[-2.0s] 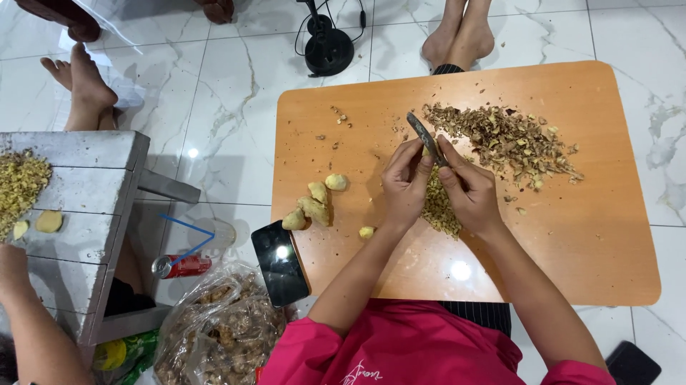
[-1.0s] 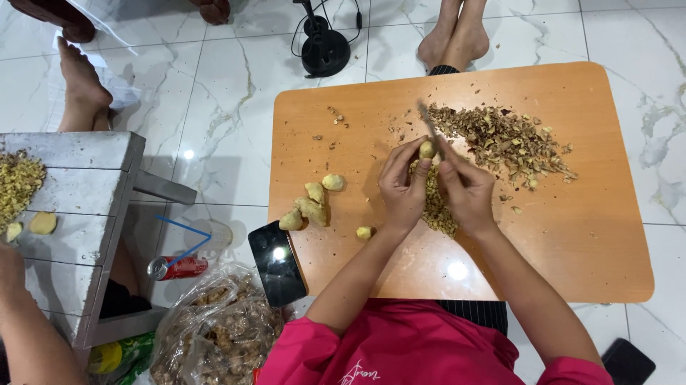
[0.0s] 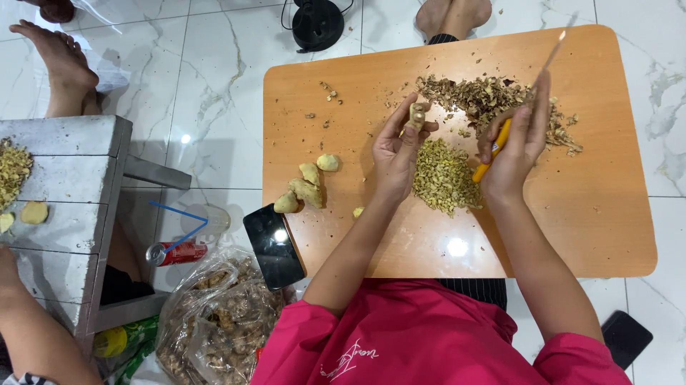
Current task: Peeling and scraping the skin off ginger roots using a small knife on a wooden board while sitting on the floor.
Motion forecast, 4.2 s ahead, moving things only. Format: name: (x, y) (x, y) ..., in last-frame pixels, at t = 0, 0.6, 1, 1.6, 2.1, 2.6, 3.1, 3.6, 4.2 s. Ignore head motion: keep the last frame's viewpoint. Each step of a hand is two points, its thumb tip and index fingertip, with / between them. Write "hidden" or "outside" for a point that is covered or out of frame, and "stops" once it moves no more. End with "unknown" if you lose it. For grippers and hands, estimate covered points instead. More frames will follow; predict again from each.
knife with yellow handle: (521, 105) (425, 149) (426, 148) (425, 145) (425, 140) (550, 118) (473, 126) (435, 135) (431, 141)
partly peeled ginger piece: (419, 115) (416, 125) (417, 125) (419, 125) (423, 125) (411, 122) (414, 128) (418, 127) (416, 121)
left hand: (411, 124)/(409, 94) (410, 125)/(417, 116) (411, 127)/(417, 119) (408, 133)/(416, 126) (412, 133)/(419, 125) (390, 122)/(411, 114) (389, 121)/(412, 104) (400, 124)/(408, 100) (403, 126)/(403, 111)
right hand: (531, 108)/(545, 74) (430, 161)/(428, 132) (431, 158)/(425, 134) (432, 155)/(423, 133) (436, 150)/(426, 128) (507, 115)/(509, 105) (475, 131)/(463, 104) (448, 148)/(436, 120) (442, 152)/(434, 115)

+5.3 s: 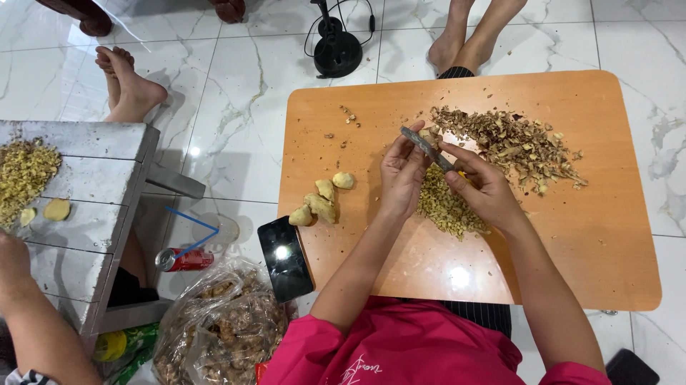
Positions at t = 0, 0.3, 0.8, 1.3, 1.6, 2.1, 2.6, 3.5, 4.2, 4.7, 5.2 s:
knife with yellow handle: (441, 160) (439, 162) (441, 160) (442, 159) (443, 157) (444, 157) (454, 144) (448, 161) (443, 162) stops
left hand: (421, 146)/(417, 128) (424, 146)/(417, 126) (426, 149)/(422, 129) (426, 149)/(423, 132) (427, 149)/(424, 132) (429, 150)/(427, 134) (431, 148)/(429, 129) (425, 146)/(424, 126) (427, 148)/(433, 135) stops
right hand: (451, 177)/(445, 150) (448, 176)/(441, 150) (450, 174)/(444, 153) (449, 171)/(443, 152) (450, 171)/(446, 150) (450, 169)/(444, 148) (464, 160)/(458, 139) (454, 171)/(454, 144) (447, 177)/(445, 151) stops

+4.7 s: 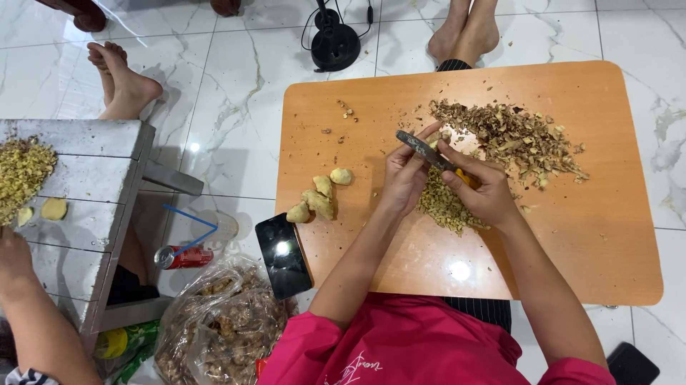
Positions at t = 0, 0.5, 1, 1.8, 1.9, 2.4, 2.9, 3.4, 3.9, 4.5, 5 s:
left hand: (425, 147)/(429, 132) (426, 147)/(428, 130) (425, 147)/(430, 136) (418, 149)/(428, 142) (419, 149)/(428, 141) (425, 154)/(428, 143) (426, 154)/(428, 134) (430, 159)/(426, 135) (428, 158)/(426, 136) (432, 156)/(430, 137) (436, 157)/(433, 139)

